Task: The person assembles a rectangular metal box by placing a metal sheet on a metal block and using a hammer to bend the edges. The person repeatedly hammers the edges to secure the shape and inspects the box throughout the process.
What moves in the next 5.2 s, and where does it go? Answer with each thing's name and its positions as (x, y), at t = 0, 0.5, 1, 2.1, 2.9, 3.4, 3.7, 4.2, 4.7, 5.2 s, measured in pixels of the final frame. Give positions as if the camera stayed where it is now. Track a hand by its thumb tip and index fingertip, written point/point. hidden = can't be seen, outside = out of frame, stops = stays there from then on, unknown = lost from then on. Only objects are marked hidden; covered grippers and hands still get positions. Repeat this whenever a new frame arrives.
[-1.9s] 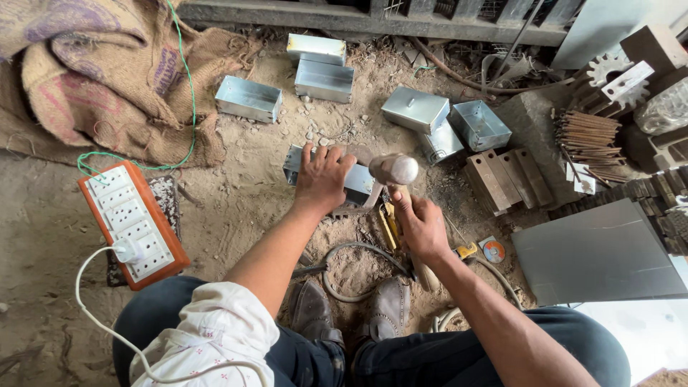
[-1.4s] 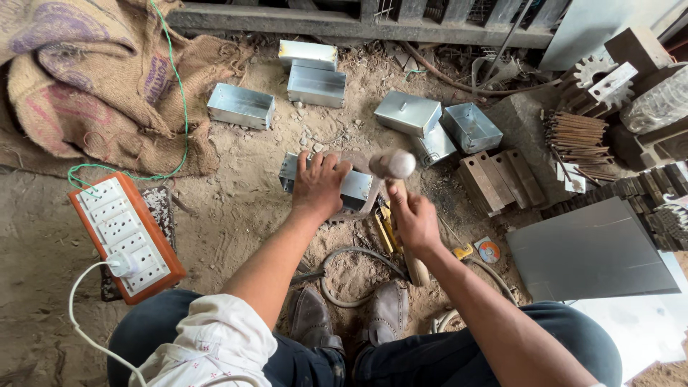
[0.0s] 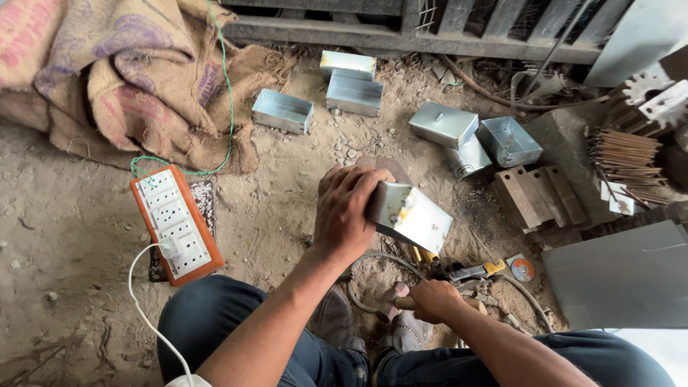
rectangular sheet-metal box: (396, 212) (390, 207) (361, 192) (368, 190) (365, 195) (395, 217) (384, 216) (369, 209) (366, 211) (362, 213)
wooden-handled hammer: (421, 304) (418, 304) (442, 259) (447, 217) (437, 257) (395, 299) (403, 291) stops
left hand: (385, 192)/(384, 173) (384, 196)/(386, 172) (375, 179)/(379, 170) (379, 191)/(387, 177) (354, 181)/(363, 172) (385, 195)/(387, 178) (394, 196)/(395, 179) (391, 204)/(409, 186) (394, 208)/(414, 190) (373, 202)/(388, 180)
right hand: (413, 308)/(420, 309) (422, 316)/(400, 306) (434, 258)/(438, 269) (438, 219)/(439, 238) (422, 253)/(430, 270) (393, 307)/(386, 296) (412, 253)/(415, 206) (416, 268)/(413, 220) (411, 271)/(407, 232) (402, 277)/(405, 218)

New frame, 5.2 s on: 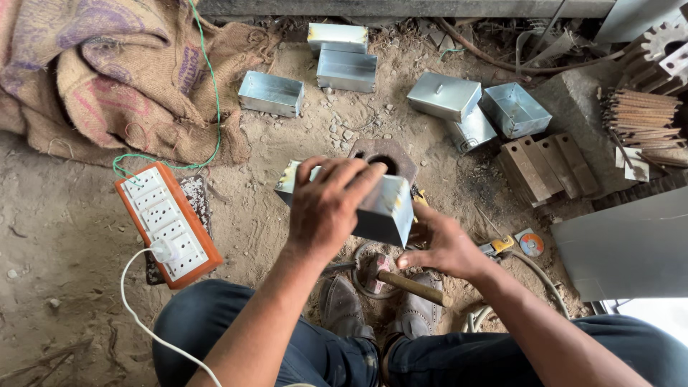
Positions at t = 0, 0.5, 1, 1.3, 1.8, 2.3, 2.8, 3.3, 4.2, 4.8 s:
rectangular sheet-metal box: (353, 201) (375, 168) (387, 163) (389, 163) (391, 161) (391, 161) (393, 160) (359, 178) (354, 180) (384, 211)
wooden-handled hammer: (402, 282) (405, 281) (482, 265) (423, 168) (386, 175) (384, 177) (444, 193) (466, 206) (441, 247) (395, 285)
left hand: (364, 189)/(378, 165) (346, 158)/(345, 145) (359, 164)/(355, 148) (361, 166)/(355, 143) (364, 163)/(351, 143) (369, 168)/(354, 146) (359, 168)/(356, 146) (379, 165)/(383, 163) (373, 168)/(375, 160) (383, 196)/(376, 164)
right hand: (400, 265)/(400, 203) (413, 286)/(382, 270) (473, 275)/(472, 280) (437, 195)/(424, 201) (390, 173)/(390, 190) (392, 184)/(392, 199) (444, 206)/(431, 211) (468, 188)/(448, 194) (427, 218)/(427, 229) (399, 302)/(384, 274)

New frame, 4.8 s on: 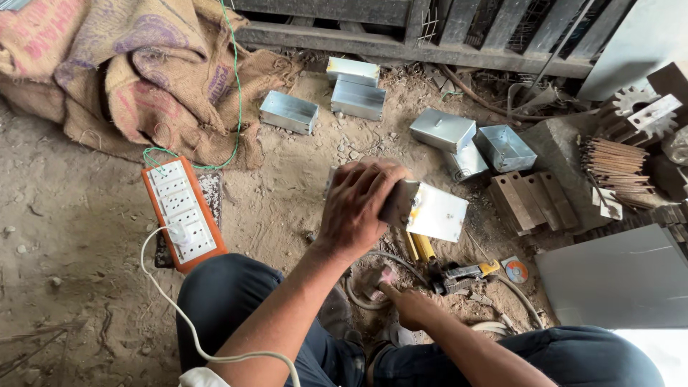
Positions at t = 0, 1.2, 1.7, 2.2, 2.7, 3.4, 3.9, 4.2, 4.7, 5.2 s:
rectangular sheet-metal box: (406, 206) (367, 210) (373, 200) (383, 204) (410, 204) (373, 204) (366, 196) (373, 191) (372, 191) (353, 186)
wooden-handled hammer: (398, 298) (388, 275) stops
left hand: (405, 194)/(404, 165) (345, 196)/(345, 178) (345, 197)/(360, 190) (354, 205)/(356, 200) (402, 230)/(395, 175) (372, 228)/(384, 187) (367, 216)/(370, 182) (369, 213)/(369, 175) (369, 210)/(363, 174) (354, 207)/(352, 170)
right hand: (400, 315)/(387, 287) (394, 284)/(398, 222) (404, 255)/(411, 201) (412, 239)/(424, 207) (455, 217)/(430, 214) (487, 205)/(433, 212) (483, 204)/(435, 209) (482, 204)/(434, 210) (478, 206)/(431, 212) (427, 221)/(414, 222)

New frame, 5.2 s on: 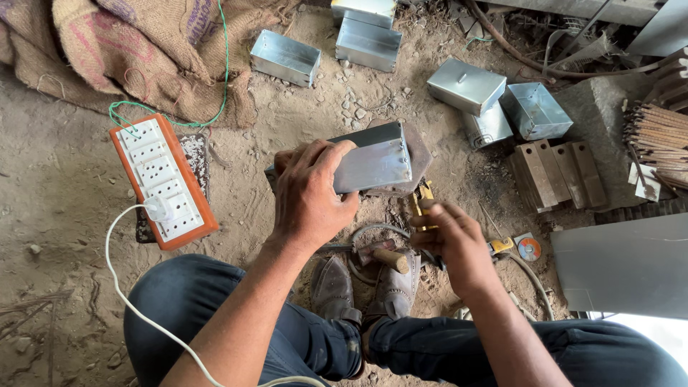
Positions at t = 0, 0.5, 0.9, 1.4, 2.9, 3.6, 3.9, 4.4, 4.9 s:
rectangular sheet-metal box: (349, 163) (350, 165) (350, 165) (341, 154) (367, 149) (370, 162) stops
wooden-handled hammer: (387, 256) (387, 256) (380, 266) (364, 256) (379, 258) (395, 283) (422, 293) (451, 212) (445, 214)
left hand: (350, 188)/(349, 144) (353, 189)/(350, 146) (349, 186)/(348, 144) (345, 172)/(336, 128) (350, 163)/(375, 133) (362, 181)/(382, 145) (382, 193)/(389, 144) (394, 198)/(383, 145) (393, 201)/(390, 140)
right hand: (436, 207)/(420, 204) (374, 284)/(371, 252) (355, 291)/(357, 256) (350, 289)/(351, 254) (392, 277)/(377, 269) (410, 298)/(389, 276) (410, 292)/(412, 297) (435, 199)/(434, 197) (437, 196)/(434, 205)

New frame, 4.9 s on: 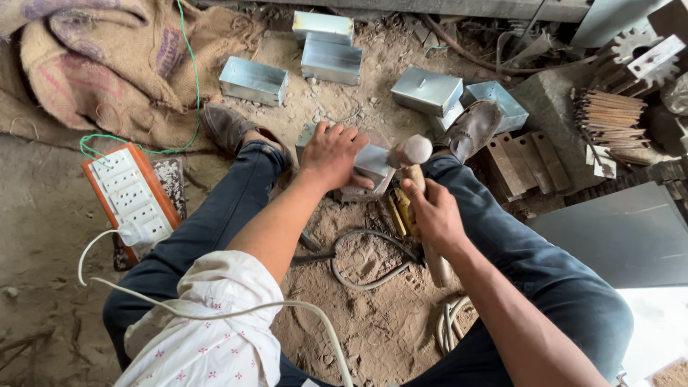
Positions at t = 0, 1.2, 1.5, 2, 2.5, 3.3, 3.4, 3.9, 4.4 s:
wooden-handled hammer: (421, 199) (427, 189) (424, 190) (441, 187) (429, 187) (437, 182) (441, 178) (416, 192) (412, 203)
left hand: (372, 193)/(363, 136) (371, 194)/(364, 137) (358, 174)/(369, 133) (345, 171)/(360, 147) (362, 150)/(359, 123) (353, 157)/(365, 131) (353, 156)/(365, 133) (349, 146)/(361, 132) (344, 149)/(364, 133)
right hand: (409, 181)/(409, 191) (413, 167)/(412, 182) (409, 168)/(411, 184) (425, 165)/(425, 178) (411, 167)/(412, 185) (429, 166)/(422, 176) (441, 166)/(429, 181) (406, 176)/(401, 187) (409, 179)/(404, 197)

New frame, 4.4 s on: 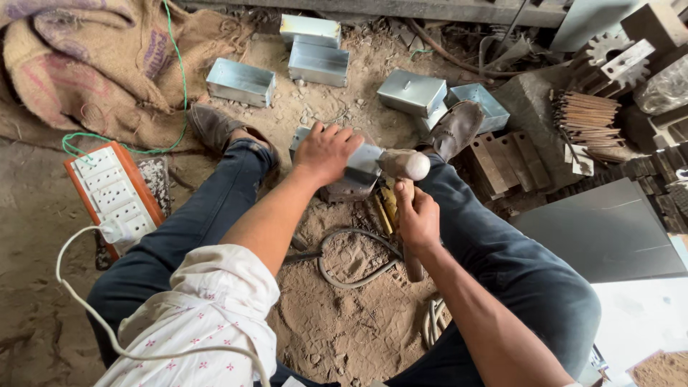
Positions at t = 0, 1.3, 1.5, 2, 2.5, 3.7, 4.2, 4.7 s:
rectangular sheet-metal box: (339, 158) (342, 154) (341, 155) (341, 154) (336, 157) (343, 245) (344, 249) (336, 215)
wooden-handled hammer: (406, 204) (417, 188) (414, 194) (419, 184) (411, 193) (377, 288) (377, 287) (375, 273)
left hand: (339, 151)/(359, 136) (349, 145)/(357, 141) (348, 145)/(358, 139) (345, 146)/(358, 140) (344, 145)/(356, 139) (338, 234)/(322, 198) (348, 241)/(331, 201) (332, 200)/(332, 178)
right hand: (403, 181)/(398, 199) (411, 171)/(402, 195) (414, 167)/(404, 194) (421, 165)/(404, 185) (413, 166)/(403, 179) (385, 304)/(377, 281) (381, 305)/(374, 279) (373, 281)/(384, 280)

